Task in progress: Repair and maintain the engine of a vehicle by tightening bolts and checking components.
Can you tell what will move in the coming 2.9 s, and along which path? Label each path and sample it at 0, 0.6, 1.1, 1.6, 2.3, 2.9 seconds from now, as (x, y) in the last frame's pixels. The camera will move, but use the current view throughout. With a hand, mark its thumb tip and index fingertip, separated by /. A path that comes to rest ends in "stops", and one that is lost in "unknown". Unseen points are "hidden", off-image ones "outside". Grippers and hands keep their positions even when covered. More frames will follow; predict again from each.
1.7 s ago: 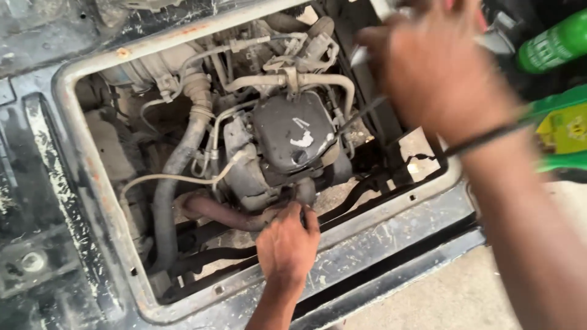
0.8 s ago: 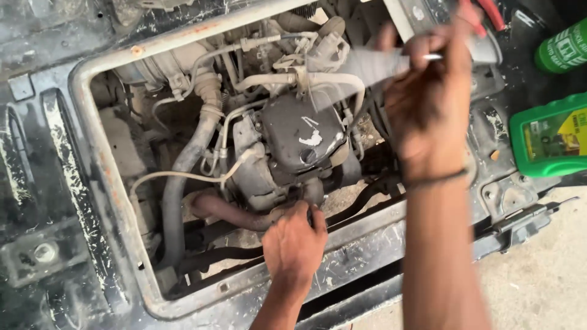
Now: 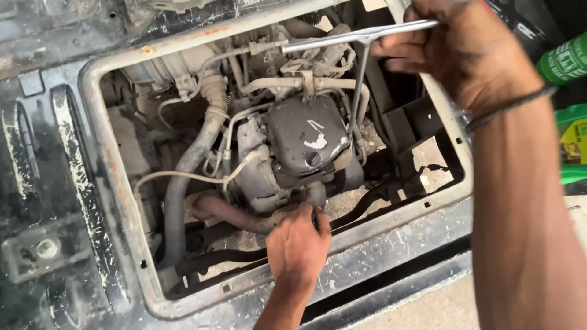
T-handle socket wrench: (361, 73) (374, 111) (395, 122) (402, 119) (415, 64) (384, 39)
right hand: outside/(406, 16) (367, 52)/(371, 55) (415, 33)/(392, 51) (385, 50)/(404, 38) (436, 55)/(444, 59) (391, 19)/(404, 24)

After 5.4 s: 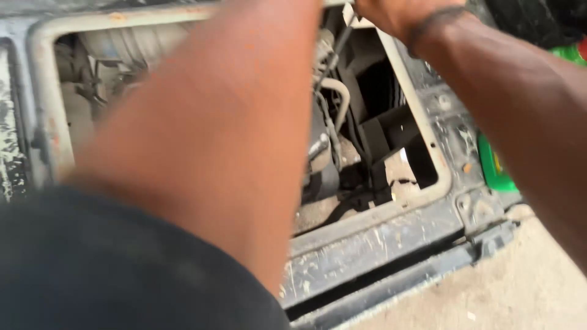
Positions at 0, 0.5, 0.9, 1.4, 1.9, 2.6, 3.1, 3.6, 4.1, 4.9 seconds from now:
T-handle socket wrench: hidden hidden (358, 35) (372, 7) (333, 4) (370, 15) (355, 19) (393, 46) (357, 12) outside
dark rag: hidden hidden hidden (290, 170) (316, 98) (332, 73) (344, 55) hidden hidden hidden

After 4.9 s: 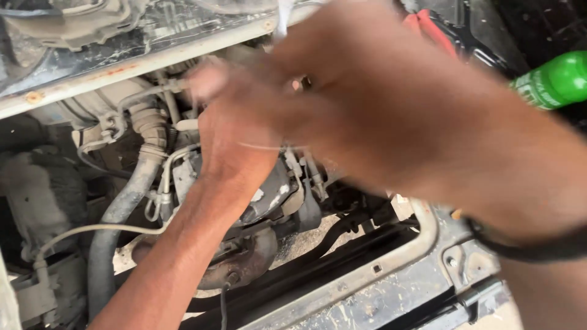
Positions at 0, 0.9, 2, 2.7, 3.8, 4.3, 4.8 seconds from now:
T-handle socket wrench: (286, 37) (306, 82) (302, 74) (298, 77) outside outside outside
dark rag: hidden hidden hidden (285, 113) (197, 18) (259, 39) (245, 13)
left hand: (302, 93)/(297, 83) (310, 102)/(294, 100) (309, 112)/(295, 112) (309, 106)/(290, 98) outside outside/(245, 8) (252, 6)/(241, 10)
right hand: (233, 81)/(305, 117) (308, 46)/(333, 59) (355, 49)/(359, 41) (352, 53)/(372, 98) unknown

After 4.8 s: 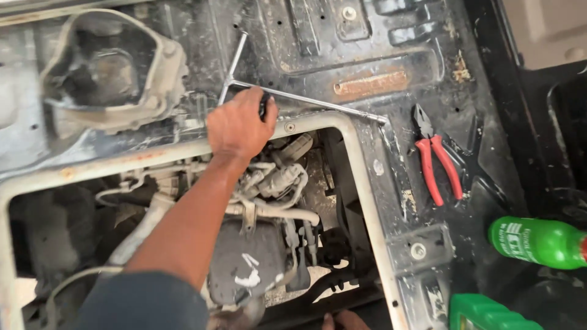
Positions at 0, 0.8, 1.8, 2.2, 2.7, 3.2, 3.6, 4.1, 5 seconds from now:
dark rag: (264, 106) (273, 123) (274, 123) (274, 122) (275, 121) stops
dark flange bolt: hidden (286, 241) (287, 229) (287, 227) (287, 227) (287, 231) (285, 230) hidden hidden
left hand: (272, 103)/(261, 101) (280, 118)/(268, 115) (281, 117)/(263, 129) (281, 117)/(267, 124) (281, 117)/(267, 124) (279, 118)/(270, 119) stops

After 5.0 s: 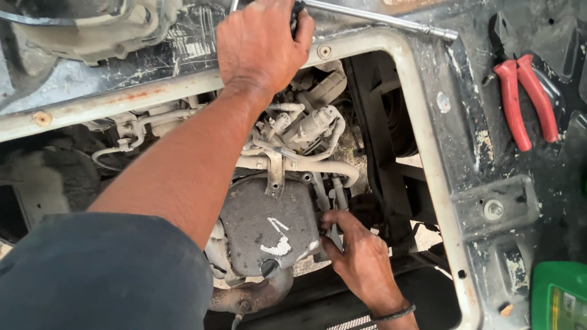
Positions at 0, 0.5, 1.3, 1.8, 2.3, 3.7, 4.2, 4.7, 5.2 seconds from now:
dark rag: (297, 16) (295, 11) (295, 4) (293, 7) (290, 12) (301, 19) (305, 26) (301, 29) (190, 171)
dark flange bolt: (324, 229) (319, 228) (320, 227) (319, 230) (317, 233) hidden outside outside outside
left hand: (303, 10)/(287, 15) (306, 1)/outside outside (301, 2)/(282, 2) (300, 3)/(280, 2) (310, 6)/(291, 3) (310, 16)/(293, 18) (311, 23)/(293, 9) (197, 151)/(206, 117)
right hand: (327, 243)/(329, 215) (324, 240)/(324, 218) (327, 240)/(322, 218) (326, 239)/(324, 220) (324, 243)/(323, 224) (368, 215)/(375, 210) outside (463, 94)/(460, 89) (477, 97)/(471, 88)

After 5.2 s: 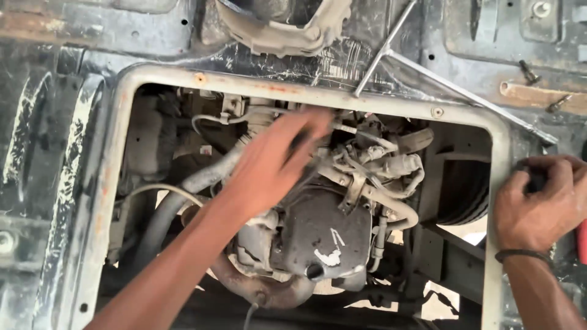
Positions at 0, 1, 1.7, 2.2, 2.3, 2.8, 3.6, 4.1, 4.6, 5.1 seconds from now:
dark rag: (303, 151) (219, 190) (215, 191) (262, 202) (248, 217) (223, 236) (217, 228) (247, 235) (429, 96) (300, 63)
dark flange bolt: hidden (284, 188) (283, 186) (279, 203) (264, 202) hidden hidden (262, 230) (516, 73) (514, 77)
left hand: (319, 139)/(335, 117) (270, 207)/(276, 196) (267, 205)/(273, 189) (274, 208)/(272, 197) (261, 208)/(269, 203) (274, 262)/(273, 243) (272, 256)/(269, 238) (268, 233)/(270, 213) (541, 74)/(539, 49) (303, 49)/(299, 37)
right hand: (530, 189)/(528, 180) (529, 190)/(529, 181) (532, 191)/(530, 180) (528, 192)/(526, 180) (528, 191)/(526, 180) (533, 188)/(532, 175) (522, 186)/(525, 175) (509, 176)/(526, 165) (506, 169)/(524, 158) (507, 176)/(523, 165)

